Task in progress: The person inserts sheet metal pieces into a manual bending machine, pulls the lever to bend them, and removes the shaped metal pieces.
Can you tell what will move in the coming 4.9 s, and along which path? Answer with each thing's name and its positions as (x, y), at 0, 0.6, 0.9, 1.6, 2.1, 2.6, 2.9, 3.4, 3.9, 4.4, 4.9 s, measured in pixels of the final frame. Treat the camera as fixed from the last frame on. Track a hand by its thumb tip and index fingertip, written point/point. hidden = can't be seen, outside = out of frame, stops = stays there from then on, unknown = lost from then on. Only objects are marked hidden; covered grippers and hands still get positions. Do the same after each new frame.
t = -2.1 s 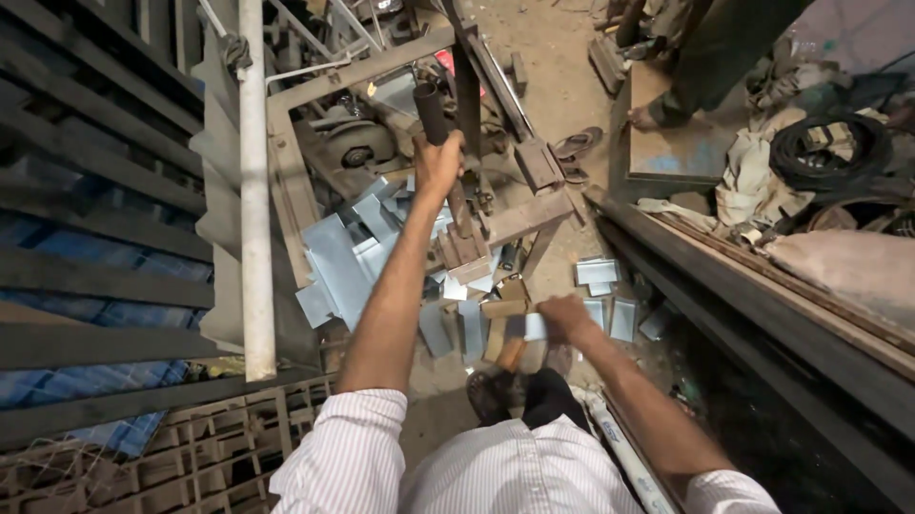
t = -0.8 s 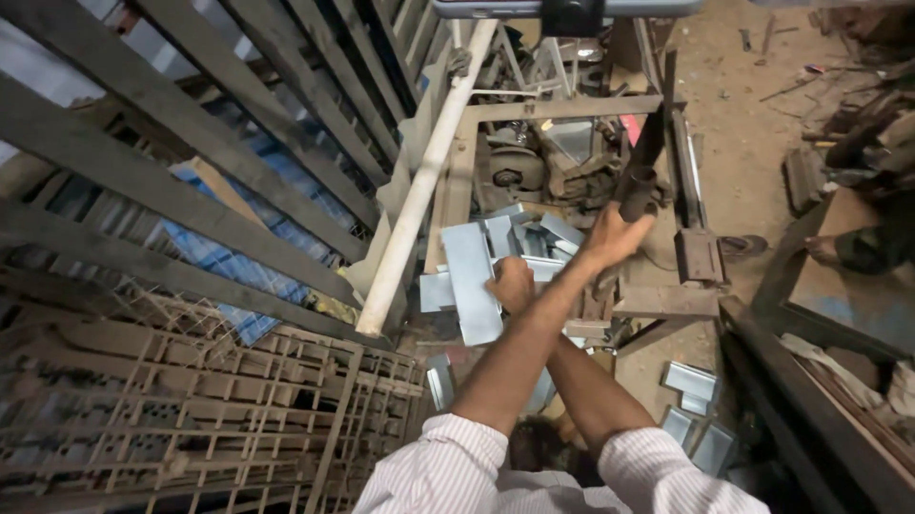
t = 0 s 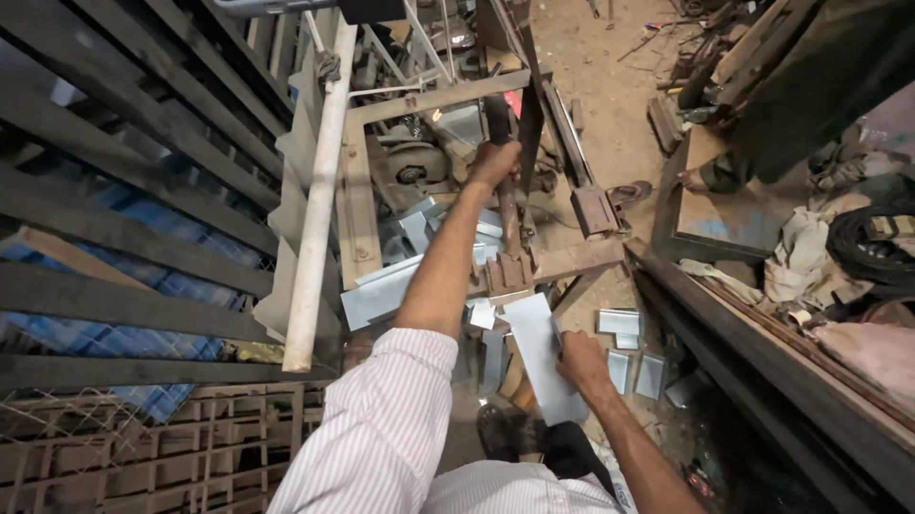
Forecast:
rusty pipe lever of the bending machine: (505, 178) (506, 179) (506, 178) (505, 177) (501, 182) (514, 225) (511, 215) (529, 288) (535, 357) (544, 312) (510, 196)
large galvanized sheet metal piece: (545, 357) (521, 338) (522, 338) (520, 339) (520, 335) (521, 334) (521, 334) (521, 334) (521, 334) (521, 334) (517, 322)
left hand: (518, 144)/(517, 153) (519, 145)/(518, 156) (518, 146)/(519, 157) (517, 147)/(518, 160) (513, 155)/(512, 169) (533, 203)/(526, 215) (536, 202)/(532, 202) (542, 270)/(525, 238) (562, 346)/(550, 353) (570, 314)/(560, 316) (528, 176)/(524, 186)
right hand: (565, 361)/(566, 348) (542, 328)/(544, 321) (540, 322)/(544, 323) (538, 324)/(543, 323) (537, 322)/(544, 322) (542, 290)/(553, 279) (518, 146)/(494, 163) (539, 258)/(533, 292) (552, 379)/(551, 400) (574, 301)/(573, 287) (525, 341)/(532, 307)

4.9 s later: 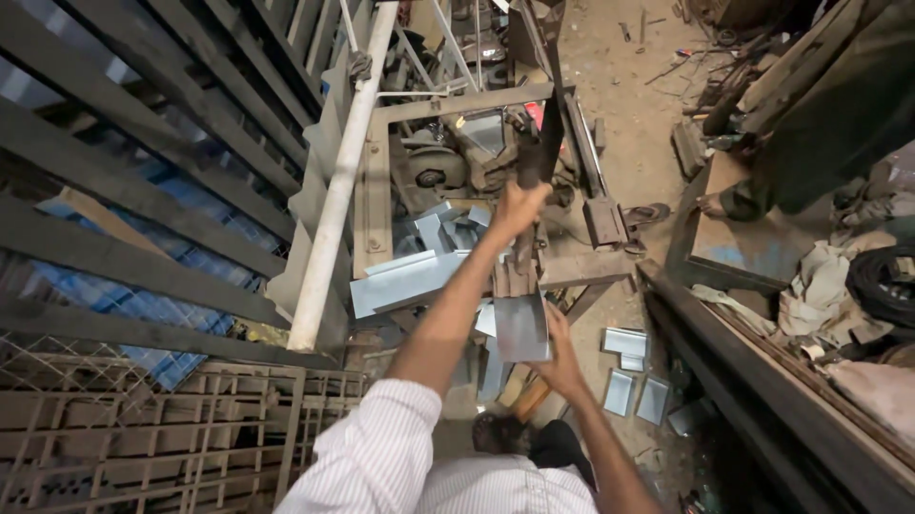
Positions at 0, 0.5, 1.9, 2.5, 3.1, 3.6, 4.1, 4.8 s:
rusty pipe lever of the bending machine: (528, 203) (527, 188) (523, 191) (522, 188) (519, 197) (522, 184) stops
large galvanized sheet metal piece: (522, 327) (523, 316) (524, 320) (510, 365) (562, 359) (542, 345) (533, 338) (523, 333)
left hand: (546, 185)/(542, 195) (545, 165)/(543, 179) (542, 169)/(539, 183) (541, 169)/(535, 183) (542, 181)/(539, 186) (537, 156)/(536, 168) (536, 151)/(537, 158) (539, 158)/(538, 171)
right hand: (528, 346)/(538, 314) (492, 307)/(507, 304) (488, 310)/(512, 303) (512, 363)/(536, 355) (582, 357)/(605, 337) (564, 344)/(564, 341) (558, 339)/(550, 317) (544, 325)/(543, 299)

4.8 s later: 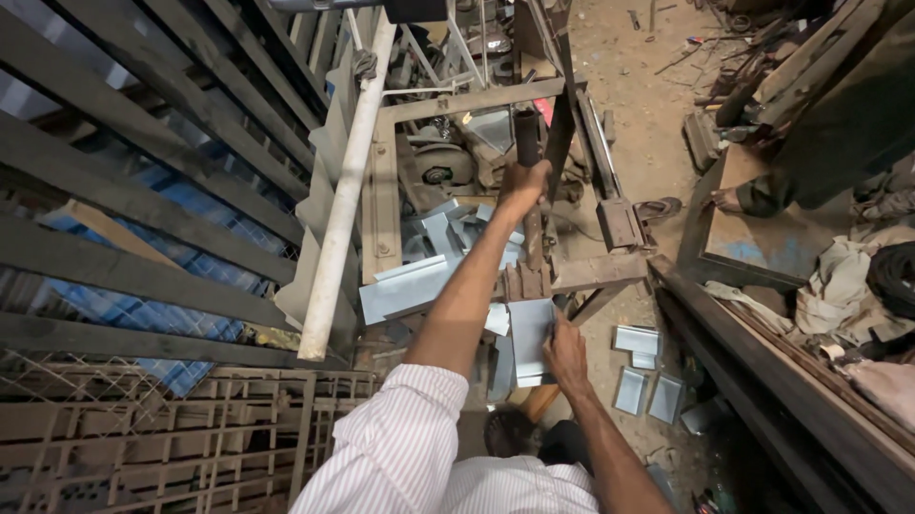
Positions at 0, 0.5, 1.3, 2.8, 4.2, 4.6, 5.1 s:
rusty pipe lever of the bending machine: (530, 190) (529, 190) (530, 188) (544, 236) (553, 265) (556, 257) (557, 253)
left hand: (548, 163)/(547, 177) (545, 160)/(546, 168) (547, 162)/(547, 171) (565, 220)/(560, 229) (526, 330)/(517, 329) (523, 327)/(514, 324) (521, 335)/(520, 334)
right hand: (554, 332)/(552, 305) (554, 334)/(551, 313) (552, 332)/(552, 312) (587, 228)/(593, 233) (539, 215)/(534, 237) (549, 205)/(536, 219) (543, 207)/(528, 217)

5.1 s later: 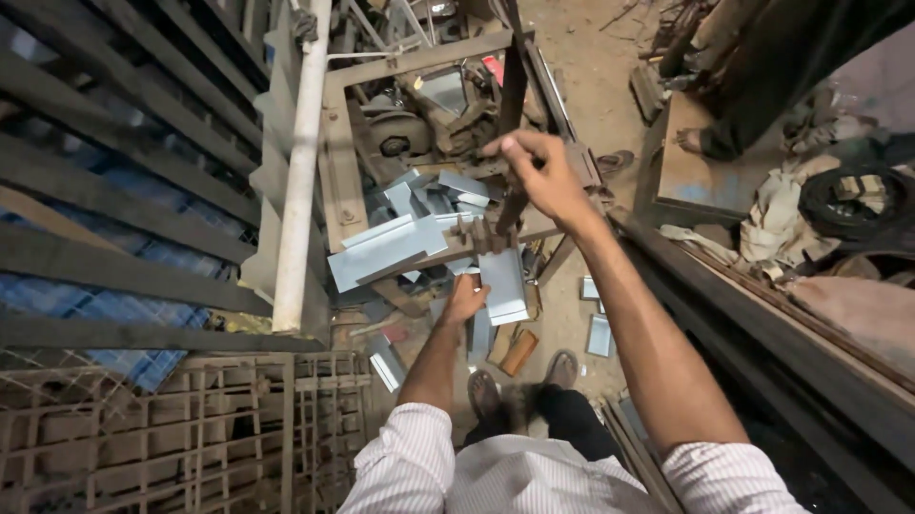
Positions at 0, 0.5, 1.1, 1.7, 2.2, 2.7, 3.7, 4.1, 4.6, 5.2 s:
rusty pipe lever of the bending machine: (520, 188) (509, 200) (510, 157) (507, 154) (512, 155) (507, 165) (514, 293) (525, 319) stops
large galvanized sheet metal piece: (503, 286) (502, 286) (500, 290) (508, 292) (508, 290) (488, 296) (425, 305) (442, 276) (493, 214) (493, 218)
left hand: (488, 286)/(488, 286) (484, 282)/(479, 282) (485, 285)/(480, 282) (491, 294)/(487, 297) (491, 290)/(487, 294) (470, 305)/(468, 308) (413, 315)/(417, 316) (428, 283)/(436, 285) (427, 211)/(448, 200) (431, 212)/(450, 230)
right hand: (505, 139)/(490, 153) (503, 165)/(491, 176) (500, 85)/(494, 90) (493, 76)/(488, 84) (498, 83)/(487, 92) (495, 112)/(485, 128) (526, 335)/(519, 335) (520, 317)/(504, 281) (523, 183)/(504, 182) (526, 189)/(498, 187)

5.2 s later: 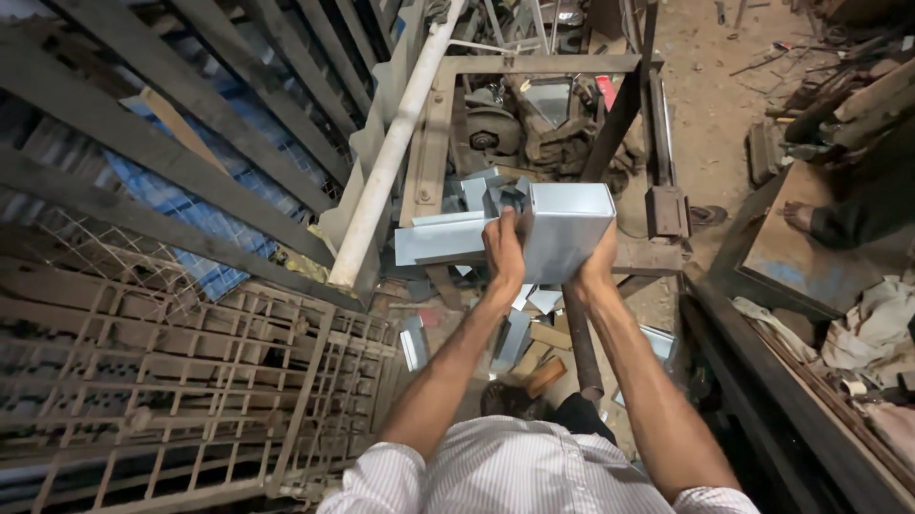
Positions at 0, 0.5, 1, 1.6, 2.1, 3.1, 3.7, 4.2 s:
rusty pipe lever of the bending machine: (582, 340) (582, 340) (582, 340) (582, 340) (582, 340) (592, 154) stops
large galvanized sheet metal piece: (566, 231) (568, 228) (567, 234) (555, 224) (511, 293) (546, 327) (553, 327) (557, 327)
left hand: (507, 209)/(520, 232) (499, 211)/(516, 224) (511, 205)/(528, 233) (489, 203)/(518, 220) (489, 293)/(502, 272) (524, 330)/(529, 303) (537, 332)/(523, 308) (537, 334)/(530, 310)
right hand: (608, 211)/(579, 202) (613, 217)/(583, 200) (614, 216)/(584, 202) (614, 210)/(586, 208) (588, 264)/(585, 242) (589, 139)/(604, 119) (582, 141)/(608, 113) (582, 139)/(599, 117)

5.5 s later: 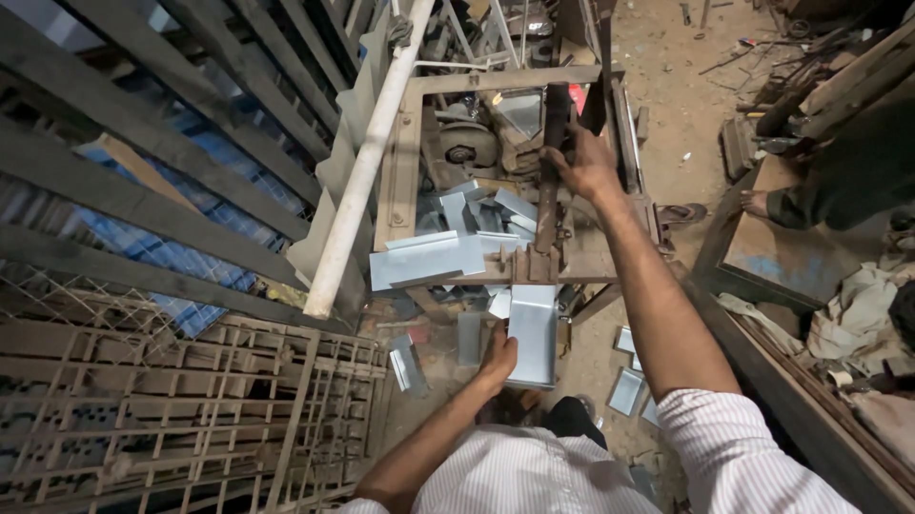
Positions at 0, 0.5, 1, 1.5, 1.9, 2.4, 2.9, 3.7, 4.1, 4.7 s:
rusty pipe lever of the bending machine: (550, 171) (555, 172) (554, 172) (555, 172) (555, 174) (552, 179) (574, 238) (558, 310) (561, 319) (570, 300)
large galvanized sheet metal piece: (532, 337) (541, 326) (537, 324) (537, 323) (537, 324) (534, 323) (537, 321) (524, 293) (524, 293) hidden
left hand: (512, 342)/(513, 319) (523, 311)/(520, 303) (519, 309)/(514, 301) (521, 312)/(512, 301) (521, 310)/(516, 300) (521, 315)/(496, 292) (524, 314)/(484, 290) (567, 305)/(566, 306) (575, 311)/(570, 314) (588, 297)/(574, 302)
right hand: (544, 154)/(563, 131) (546, 155)/(565, 130) (545, 155)/(564, 128) (549, 155)/(570, 129) (547, 156)/(565, 131) (546, 171)/(576, 134) (562, 252)/(572, 233) (590, 330)/(556, 349) (580, 335)/(560, 354) (543, 384)/(538, 350)

